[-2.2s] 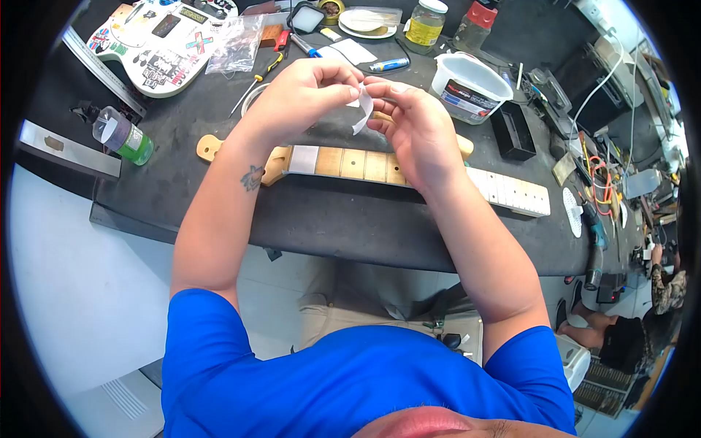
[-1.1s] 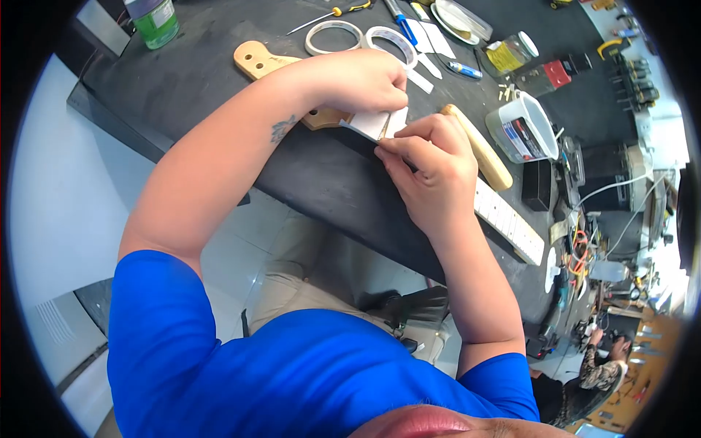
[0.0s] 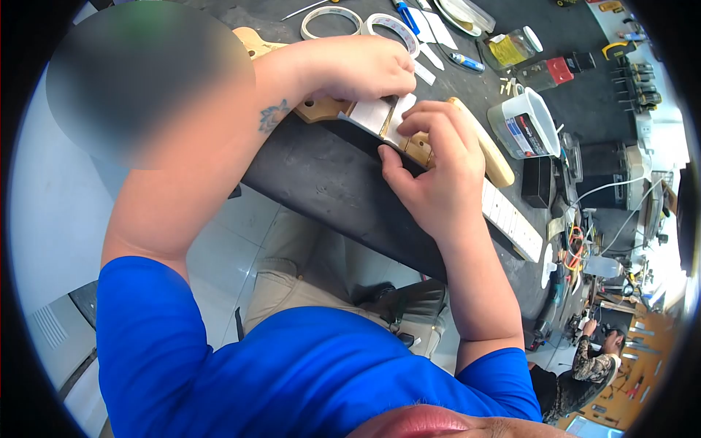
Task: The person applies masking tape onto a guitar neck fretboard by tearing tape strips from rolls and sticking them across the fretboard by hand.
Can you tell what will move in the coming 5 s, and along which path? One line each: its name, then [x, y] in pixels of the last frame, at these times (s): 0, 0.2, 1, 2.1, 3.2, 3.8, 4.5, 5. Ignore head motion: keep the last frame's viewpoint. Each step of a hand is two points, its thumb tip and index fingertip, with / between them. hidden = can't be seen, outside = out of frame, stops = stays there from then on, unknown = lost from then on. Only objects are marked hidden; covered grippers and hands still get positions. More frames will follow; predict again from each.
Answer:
wooden guitar neck: [421, 147] [421, 147] [421, 147] [421, 147] [421, 147] [421, 147] [421, 147] [441, 152]
masking tape strip: [400, 120] [400, 117] [394, 121] [394, 118] [395, 121] [391, 125] [389, 132] [403, 129]
left hand: [405, 90]/[398, 100] [409, 83]/[407, 98] [393, 93]/[394, 95] [394, 95]/[389, 98] [398, 102]/[388, 102] [400, 109]/[396, 105] [406, 124]/[380, 113] [388, 151]/[381, 120]
right hand: [391, 153]/[405, 136] [394, 147]/[411, 120] [390, 152]/[397, 148] [390, 149]/[391, 145] [390, 147]/[391, 142] [390, 152]/[393, 141] [428, 142]/[437, 137] [429, 145]/[423, 121]

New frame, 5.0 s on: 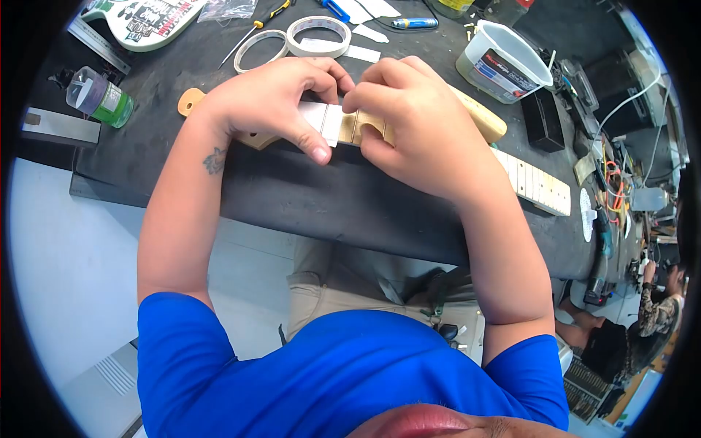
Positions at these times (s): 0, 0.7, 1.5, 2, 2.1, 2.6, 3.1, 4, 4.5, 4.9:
wooden guitar neck: [378, 130] [362, 132] [370, 134] [395, 137] [399, 136] [388, 131] stops
wide masking tape roll: [319, 37] [319, 37] [319, 37] [319, 37] [319, 37] [346, 30] [360, 38] [375, 61] [375, 51] [350, 47]
left hand: [329, 149]/[323, 120] [325, 79]/[351, 93] [329, 140]/[326, 115] [335, 146]/[343, 105] [333, 144]/[343, 104] [342, 63]/[347, 51] [366, 82]/[376, 61] [381, 98]/[382, 85] [365, 75]/[372, 73] [347, 58]/[350, 60]
right hand: [369, 127]/[351, 106] [360, 148]/[333, 117] [368, 147]/[341, 119] [423, 75]/[421, 61] [445, 55]/[447, 43] [411, 54]/[422, 40] [401, 57]/[410, 47] [409, 64]/[420, 51] [417, 57]/[430, 58] [415, 52]/[423, 58]

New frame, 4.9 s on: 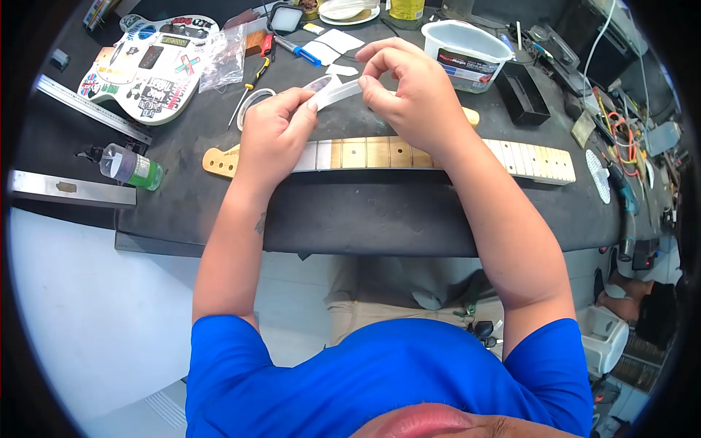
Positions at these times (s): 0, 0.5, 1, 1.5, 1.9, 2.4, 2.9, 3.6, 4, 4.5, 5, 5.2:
wide masking tape roll: [320, 91] [316, 87] [290, 89] [288, 91] stops
masking tape strip: [342, 92] [334, 96] [350, 112] [331, 115] [328, 141] [333, 151] [337, 156] stops
left hand: [314, 103]/[319, 103] [329, 107]/[329, 95] [293, 102]/[291, 94] [317, 98]/[320, 105] [322, 115]/[327, 125] [332, 128]/[335, 129] [331, 129]/[335, 131] [335, 129]/[337, 131] [337, 131]/[336, 132] stops
right hand: [361, 82]/[373, 83] [336, 105]/[340, 89] [341, 89]/[336, 86] [344, 86]/[332, 87] [349, 173]/[343, 144] [344, 178]/[337, 164] [346, 179]/[344, 175] [345, 178]/[345, 175] [345, 178]/[344, 175] [348, 177]/[346, 168] [350, 174]/[341, 171] [351, 177]/[342, 174]

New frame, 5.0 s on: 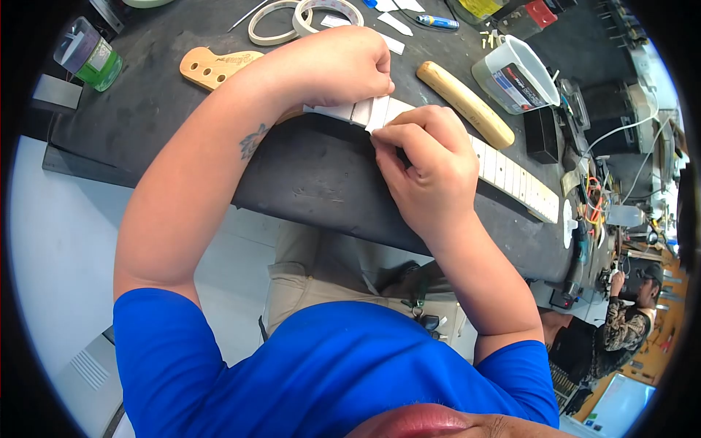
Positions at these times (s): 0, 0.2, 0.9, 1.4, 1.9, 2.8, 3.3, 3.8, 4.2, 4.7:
masking tape strip: [377, 115] [378, 115] [375, 119] [376, 115] [377, 114] [375, 122] [372, 115] [374, 120] [374, 116] [368, 134]
left hand: [385, 89]/[372, 88] [388, 89]/[374, 87] [386, 88]/[373, 86] [385, 86]/[373, 84] [384, 87]/[372, 83] [388, 97]/[358, 101] [389, 91]/[363, 100] [388, 110]/[359, 108] [366, 146]/[363, 112] [378, 113]/[362, 111]
right hand: [387, 142]/[387, 137] [387, 146]/[386, 141] [376, 136]/[386, 131] [376, 139]/[381, 136] [377, 141]/[384, 143] [377, 147]/[383, 147] [368, 140]/[375, 133] [364, 143]/[372, 141] [417, 159]/[435, 154] [387, 154]/[388, 144]

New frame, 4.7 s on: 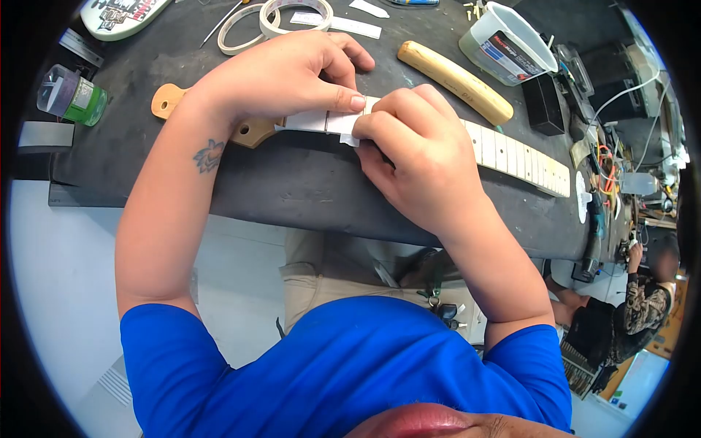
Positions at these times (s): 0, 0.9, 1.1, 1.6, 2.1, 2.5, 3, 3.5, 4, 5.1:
left hand: [356, 103]/[341, 104] [359, 108]/[338, 107] [359, 108]/[338, 107] [356, 111]/[336, 108] [358, 120]/[333, 113] [358, 127]/[334, 111] [360, 106]/[342, 108] [360, 108]/[336, 110] [362, 111]/[336, 111] [353, 137]/[337, 113]
right hand: [372, 145]/[368, 136] [371, 143]/[368, 141] [370, 146]/[367, 144] [371, 146]/[364, 142] [369, 150]/[363, 145] [372, 150]/[367, 148] [370, 149]/[373, 130] [366, 154]/[367, 149] [364, 154]/[362, 146] [383, 147]/[392, 143]

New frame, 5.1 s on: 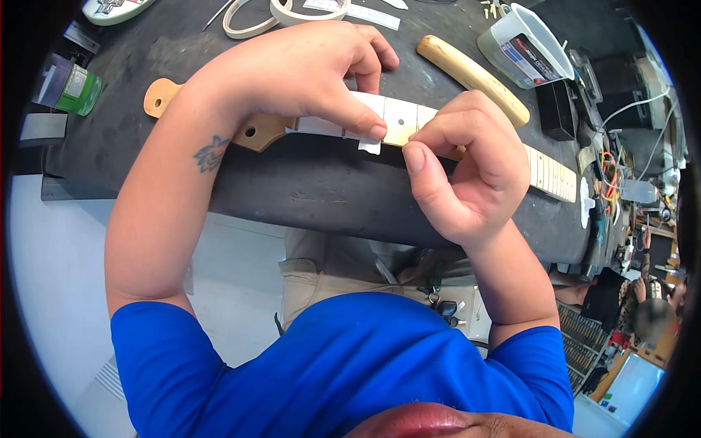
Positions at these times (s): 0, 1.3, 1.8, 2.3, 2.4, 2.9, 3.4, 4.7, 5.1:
wooden guitar neck: [400, 123] [402, 122] [417, 105] [406, 99] [405, 99] [449, 126] [487, 140] [576, 196] [576, 196]
wide masking tape roll: [311, 7] [311, 7] [311, 7] [311, 7] [311, 7] [311, 7] [311, 7] [430, 76] [437, 93]
masking tape strip: [372, 118] [373, 124] [381, 91] [373, 93] [374, 93] [387, 109] [397, 109] hidden hidden
left hand: [371, 134]/[353, 107] [363, 130]/[368, 105] [384, 115]/[376, 80] [382, 69]/[367, 77] [381, 79]/[367, 76] [373, 130]/[394, 88] [398, 137]/[411, 89] [534, 167]/[535, 156] [540, 186]/[550, 176]
right hand: [407, 149]/[418, 146] [423, 129]/[432, 130] [443, 120]/[451, 122] [430, 132]/[443, 130] [422, 146]/[433, 143] [343, 283]/[356, 270] [345, 309]/[357, 297] [555, 172]/[570, 147] [562, 170]/[567, 162]

